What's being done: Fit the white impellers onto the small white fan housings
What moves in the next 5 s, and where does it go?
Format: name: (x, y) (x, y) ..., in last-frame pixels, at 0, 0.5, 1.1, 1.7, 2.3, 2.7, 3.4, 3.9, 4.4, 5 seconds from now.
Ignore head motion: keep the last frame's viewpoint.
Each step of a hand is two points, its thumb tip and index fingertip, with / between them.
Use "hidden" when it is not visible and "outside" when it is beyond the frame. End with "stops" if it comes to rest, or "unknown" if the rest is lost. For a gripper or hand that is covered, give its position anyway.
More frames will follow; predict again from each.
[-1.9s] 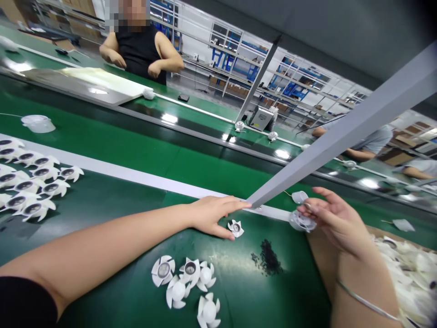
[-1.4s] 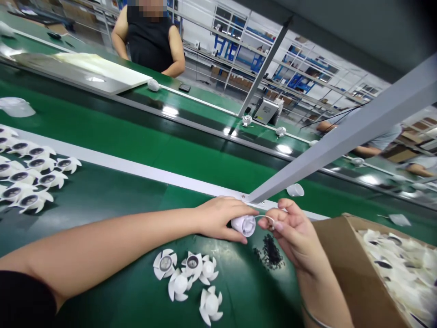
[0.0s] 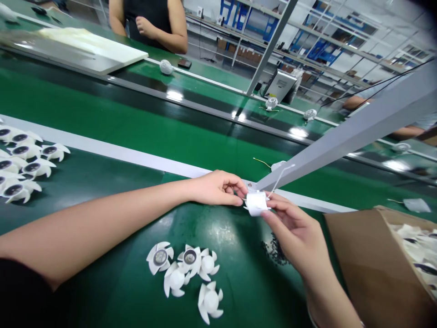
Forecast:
white fan housing with wire: (257, 202) (268, 204) (241, 214) (224, 184) (104, 132) stops
white fan housing with wire: (279, 168) (279, 168) (279, 168) (279, 168) (279, 168) (279, 168) (279, 168) (279, 168) (258, 211) (240, 221)
white impeller: (190, 259) (190, 259) (190, 259) (214, 230) (231, 210) (235, 223) (235, 224) (235, 225) (234, 225) hidden
left hand: (244, 204)/(248, 197) (241, 211)/(239, 212) (244, 207)/(239, 203) (182, 284)/(205, 252) (239, 229)/(243, 211) (229, 236)/(250, 214) (228, 240)/(252, 213) (228, 241)/(240, 220) (232, 235)/(249, 209) (244, 227)/(240, 212)
right hand: (264, 213)/(263, 206) (277, 209)/(278, 204) (245, 224)/(242, 217) (257, 214)/(256, 206) (268, 242)/(266, 255) (253, 230)/(252, 234) (240, 239)/(234, 236) (179, 155)/(183, 127) (257, 216)/(260, 200) (243, 231)/(240, 226)

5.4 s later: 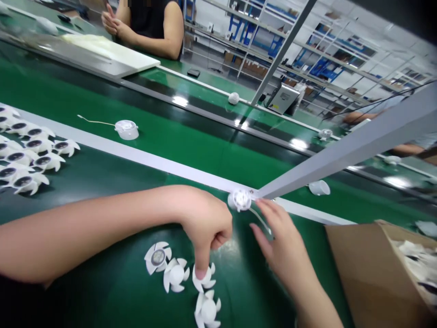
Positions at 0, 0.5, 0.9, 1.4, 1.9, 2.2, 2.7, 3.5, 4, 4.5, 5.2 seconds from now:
white fan housing with wire: (240, 200) (69, 120) stops
white fan housing with wire: (319, 188) (319, 188) (319, 188) (319, 188) (319, 188) (319, 188) (285, 205) (239, 229) (234, 222) (238, 188) (187, 147)
white impeller: (203, 276) (210, 282) (229, 262) (241, 229) (242, 229) (242, 226) (239, 227) (233, 229) hidden hidden hidden
white impeller: (208, 311) (208, 311) (208, 311) (208, 311) (208, 311) (208, 311) (208, 311) (208, 311) (208, 311) outside (230, 246)
left hand: (199, 278)/(206, 249) (211, 286)/(228, 276) (224, 265)/(235, 267) (236, 238)/(246, 228) (237, 237)/(244, 219) (235, 235)/(241, 216) (232, 235)/(240, 215) (250, 214)/(246, 206) (236, 220)/(237, 210) outside (231, 255)/(235, 254)
right hand: (261, 227)/(257, 209) (270, 251)/(265, 260) (268, 245)/(267, 255) (256, 234)/(253, 239) (247, 232)/(243, 233) (241, 236)/(237, 232) (246, 162)/(249, 154) (247, 240)/(246, 231) (240, 231)/(234, 223) (263, 226)/(261, 210) (272, 251)/(271, 262)

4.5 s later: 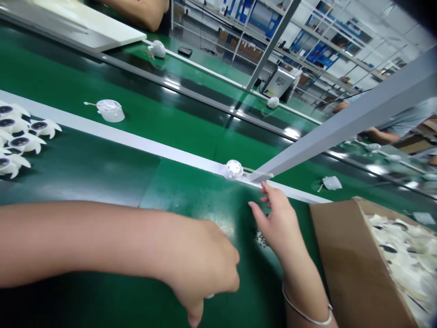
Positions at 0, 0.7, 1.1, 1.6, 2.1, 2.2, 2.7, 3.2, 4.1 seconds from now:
white fan housing with wire: (233, 169) (181, 128) stops
white impeller: (210, 295) (224, 224) (233, 215) stops
left hand: (195, 314)/(213, 288) (225, 231)/(229, 229) (228, 225)/(238, 212) (227, 221)/(237, 204) (227, 220)/(237, 203) (227, 220)/(236, 203) (226, 221)/(236, 203) (227, 220)/(237, 203) (223, 223)/(234, 201)
right hand: (255, 205)/(254, 191) (263, 227)/(261, 236) (260, 217)/(257, 223) (258, 214)/(255, 221) (256, 216)/(253, 224) (256, 217)/(253, 224) (260, 217)/(257, 221) (245, 214)/(245, 220) (239, 204)/(233, 203)

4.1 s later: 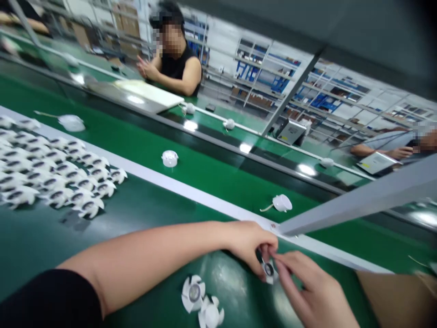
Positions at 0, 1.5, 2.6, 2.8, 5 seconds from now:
white fan housing with wire: (281, 202) (286, 271) (268, 206) stops
white impeller: (211, 313) (211, 313) (225, 317) (252, 316) (269, 277)
left hand: (264, 285)/(272, 258) (280, 269)/(274, 248) outside/(239, 318) (246, 320)/(259, 323) (271, 291)/(279, 263)
right hand: (279, 263)/(272, 260) (275, 283)/(273, 271) (301, 263)/(296, 259) (310, 291)/(305, 302) unknown

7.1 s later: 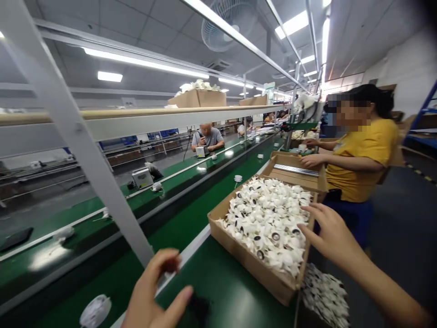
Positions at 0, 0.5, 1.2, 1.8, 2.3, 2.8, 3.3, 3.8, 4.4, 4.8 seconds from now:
bunch of white impellers: hidden (263, 197) (263, 197) (260, 197) (260, 197) (261, 196) (263, 192) (268, 185) (227, 219) outside
left hand: (205, 267)/(197, 239) (261, 210)/(244, 183) (259, 210)/(254, 183) (258, 212)/(256, 184) (256, 211)/(257, 185) (257, 211)/(257, 182) (260, 207)/(259, 176) (268, 200)/(264, 169) (231, 247)/(220, 189) outside/(108, 327)
right hand: (297, 222)/(296, 209) (274, 216)/(276, 189) (270, 215)/(271, 188) (265, 215)/(267, 188) (264, 215)/(265, 186) (264, 215)/(264, 185) (264, 210)/(264, 180) (268, 203)/(266, 173) (233, 251)/(221, 195) outside

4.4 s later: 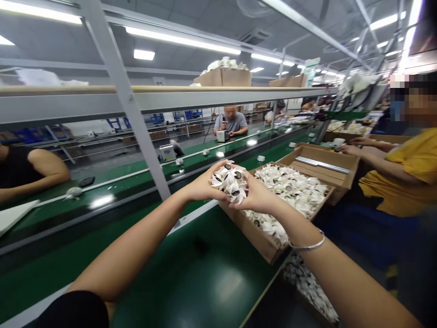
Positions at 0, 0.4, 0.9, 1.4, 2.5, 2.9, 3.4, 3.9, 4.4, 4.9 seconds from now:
white fan housing with wire: (247, 157) (247, 157) (247, 157) (247, 157) (247, 157) (247, 157) (247, 157) (247, 157) (182, 227) (165, 261)
bunch of white impellers: (229, 182) (143, 260) (123, 311) (113, 314) outside stops
white impeller: hidden hidden hidden (109, 259) (134, 253) (135, 255) (132, 257) (133, 256) (130, 259) hidden
left hand: (229, 201)/(228, 161) (136, 292)/(143, 231) outside/(114, 276) (75, 312)/(104, 264) (133, 260)/(142, 249) (132, 263)/(141, 245) (130, 263)/(135, 245) (130, 265)/(135, 246) (125, 266)/(133, 249) (125, 251)/(128, 251)
right hand: (230, 205)/(229, 165) (143, 298)/(145, 236) (130, 322)/(117, 284) (126, 326)/(142, 261) (194, 255)/(195, 259) (156, 253)/(155, 257) (138, 253)/(139, 256) (140, 242)/(135, 242) (140, 239)/(138, 229) (132, 264)/(126, 260)

